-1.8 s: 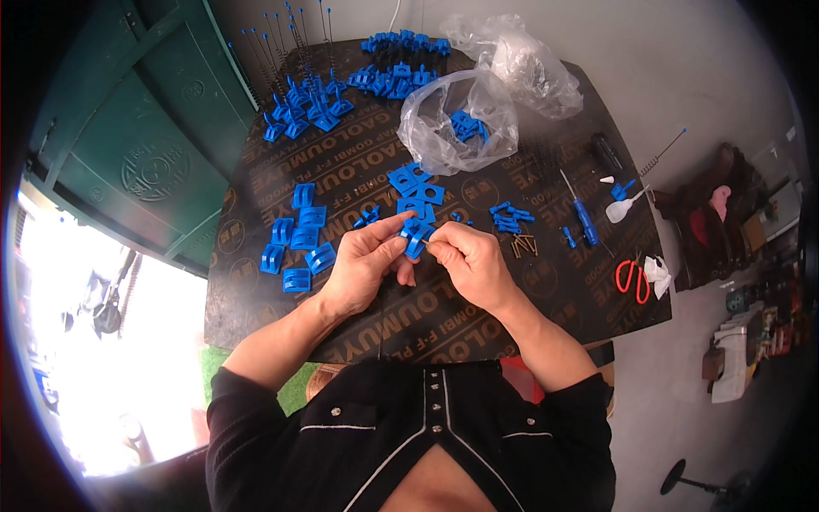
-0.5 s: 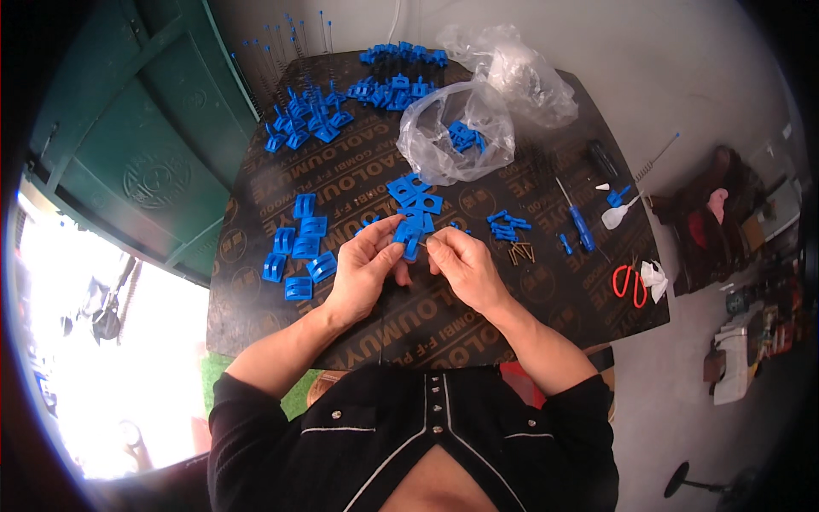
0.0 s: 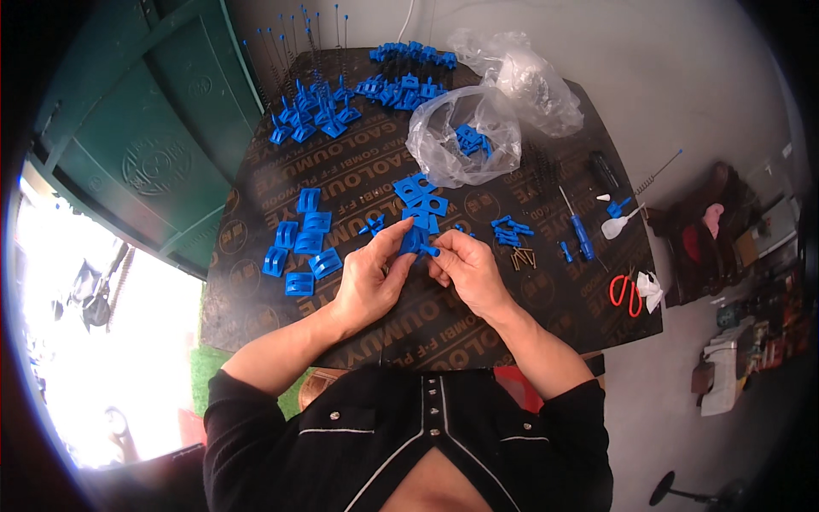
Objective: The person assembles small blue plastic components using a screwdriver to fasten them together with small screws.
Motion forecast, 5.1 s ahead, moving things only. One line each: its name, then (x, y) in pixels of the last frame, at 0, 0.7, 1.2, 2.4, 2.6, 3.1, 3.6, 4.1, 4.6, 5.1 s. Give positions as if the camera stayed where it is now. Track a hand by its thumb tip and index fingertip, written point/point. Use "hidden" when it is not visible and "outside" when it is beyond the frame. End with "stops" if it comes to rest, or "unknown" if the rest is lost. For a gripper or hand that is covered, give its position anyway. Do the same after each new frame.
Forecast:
blue plastic bracket with peg: (416, 242) (417, 247) (413, 249) (420, 239) (421, 236) (420, 237) (425, 245) (438, 270) stops
brass screw: (427, 247) (426, 250) (424, 252) (434, 249) (453, 237) (443, 236) (444, 243) (445, 250) hidden hidden
left hand: (409, 260)/(405, 221) (407, 250)/(411, 226) (402, 240)/(418, 236) (414, 250)/(417, 238) (406, 241)/(415, 230) (405, 245)/(415, 227) (408, 250)/(420, 233) (424, 273)/(437, 259) stops
right hand: (433, 249)/(430, 256) (433, 249)/(434, 256) (435, 247)/(435, 256) (441, 250)/(449, 254) (463, 235)/(464, 235) (451, 242)/(457, 240) (441, 259)/(448, 258) (449, 245)/(437, 238) (443, 252)/(442, 255) (441, 252)/(440, 255)

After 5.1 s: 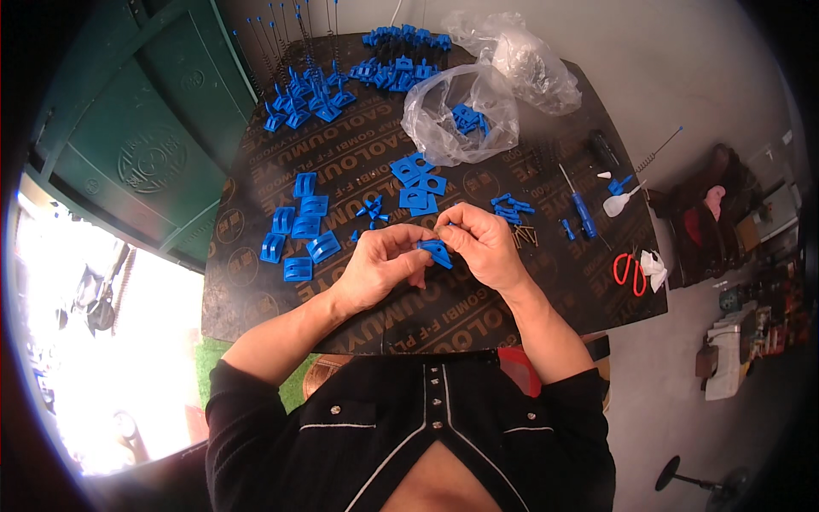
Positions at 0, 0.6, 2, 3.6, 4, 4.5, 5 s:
blue plastic bracket with peg: (436, 252) (438, 247) (436, 247) (396, 197) (388, 190) (392, 195) (414, 209)
brass screw: hidden hidden hidden hidden hidden (421, 246) (438, 229)
left hand: (426, 257)/(436, 243) (425, 244)/(429, 237) (421, 241)/(423, 239) (379, 201)/(385, 191) (375, 198)/(379, 188) (384, 200)/(383, 194) (403, 217)/(402, 208)
right hand: (441, 231)/(439, 234) (447, 226)/(446, 230) (443, 224)/(442, 227) (441, 253)/(440, 245) (447, 257)/(443, 251) (433, 245)/(435, 239) (446, 236)/(454, 235)

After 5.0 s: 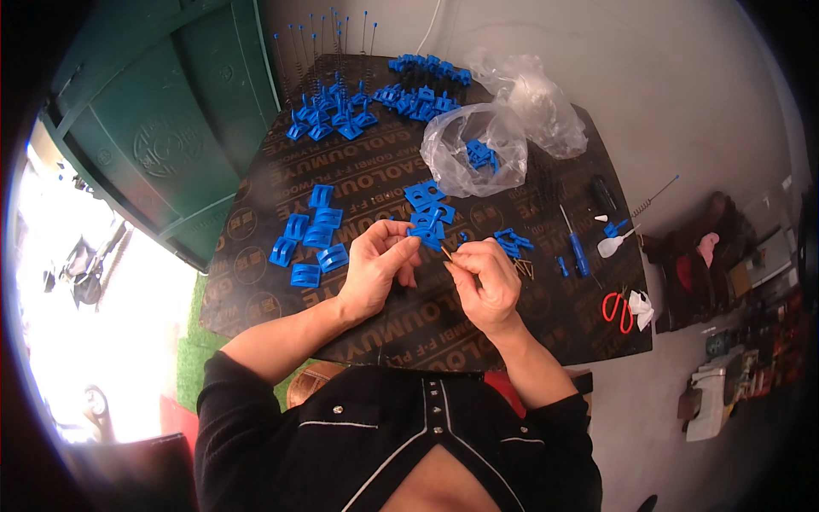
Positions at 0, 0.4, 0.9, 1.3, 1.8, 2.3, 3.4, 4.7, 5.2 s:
blue plastic bracket with peg: (425, 233) (427, 238) (429, 243) (425, 244) (430, 250) (429, 245) stops
left hand: (414, 239)/(413, 230) (420, 248)/(417, 235) (428, 260)/(419, 238) (424, 265)/(413, 235) (426, 270)/(421, 236) (425, 265)/(421, 236) (420, 255)/(428, 235) (417, 258)/(425, 233) (420, 258)/(431, 236)
right hand: (452, 261)/(461, 260) (447, 263)/(455, 264) (447, 262)/(455, 261) (436, 268)/(449, 253) (436, 278)/(436, 236) (435, 268)/(444, 236) (448, 253)/(455, 252) (450, 254)/(448, 261) (453, 256)/(451, 261)

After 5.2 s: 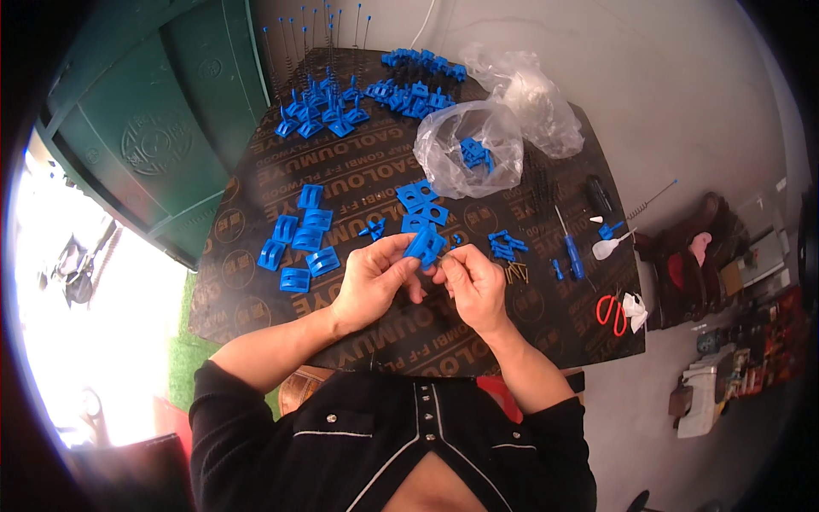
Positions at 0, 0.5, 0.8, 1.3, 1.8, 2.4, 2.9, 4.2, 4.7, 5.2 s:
blue bracket with spring antenna: (284, 128) (284, 128) (284, 128) (284, 128) (284, 128) (284, 128) (284, 128) (284, 128) (296, 116) (305, 128)
left hand: (412, 263)/(424, 240) (407, 255)/(422, 256) (409, 253)/(424, 253) (412, 255)/(423, 246) (413, 261)/(421, 243) (414, 262)/(420, 243) (419, 261)/(422, 235) (375, 216)/(375, 203) (305, 119)/(298, 115) (305, 114)/(298, 112)

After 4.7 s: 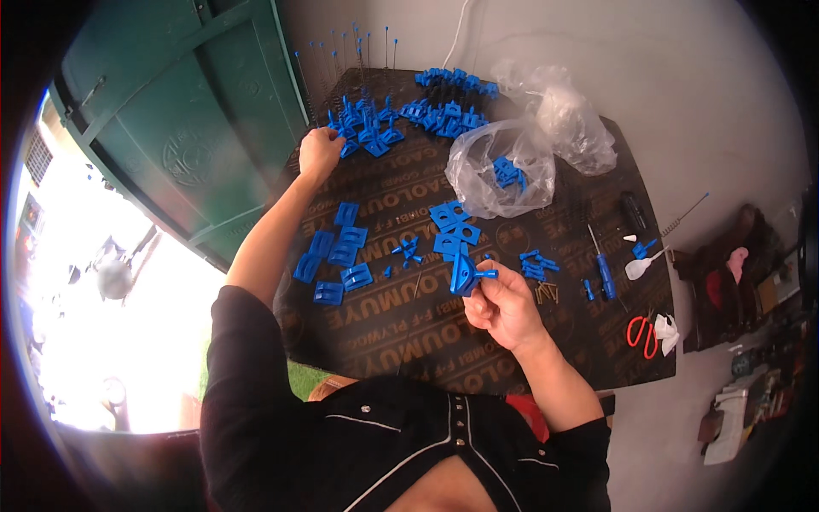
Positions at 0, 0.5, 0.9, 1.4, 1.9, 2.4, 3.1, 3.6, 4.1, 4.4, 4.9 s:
blue plastic bracket with peg: (465, 275) (462, 277) (464, 273) (465, 268) (466, 270) (460, 280) (456, 278) (458, 268) (467, 256) (460, 259) (451, 268)
blue bracket with spring antenna: (333, 136) (342, 148) (361, 171) (390, 208) (398, 215) (345, 152) (347, 147) (337, 149) (324, 152) stops
left hand: (341, 139)/(335, 135) (342, 134)/(335, 132) (349, 144)/(354, 153) (373, 157)/(384, 170) (388, 170)/(396, 181) (344, 138)/(341, 137) (345, 134)/(340, 134) (343, 148)/(333, 133) (459, 273)/(456, 239) (445, 256)/(451, 246) (452, 283)/(452, 266)
right hand: (485, 277)/(477, 278) (487, 278)/(475, 279) (486, 273)/(476, 277) (487, 268)/(482, 280) (489, 270)/(483, 278) (486, 273)/(478, 279) (483, 270)/(478, 278) (485, 263)/(480, 273) (490, 255)/(485, 266) (480, 259)/(481, 267) (461, 275)/(469, 277)

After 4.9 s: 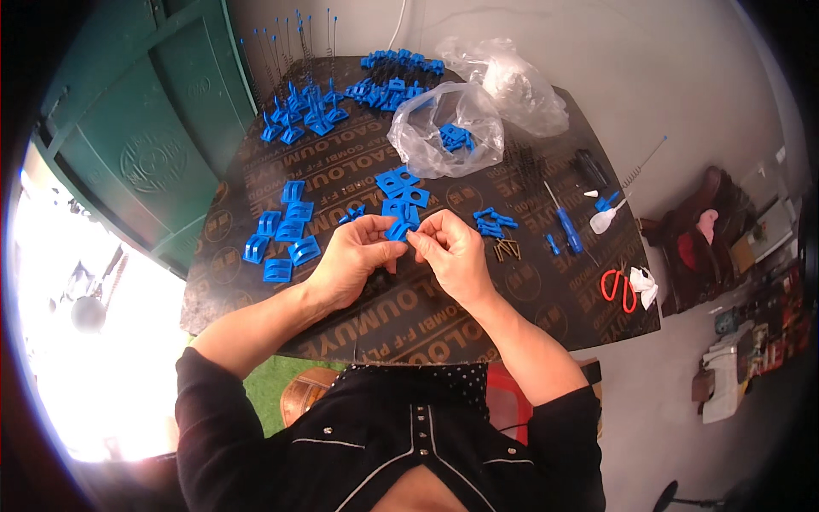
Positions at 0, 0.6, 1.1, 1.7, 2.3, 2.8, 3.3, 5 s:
brass screw: (415, 224) (406, 230) (407, 238) (415, 233) (413, 236) stops
left hand: (402, 244)/(402, 228) (392, 241)/(390, 229) (396, 247)/(392, 231) (387, 239)/(391, 230) (388, 242)/(384, 229) (390, 241)/(380, 233) stops

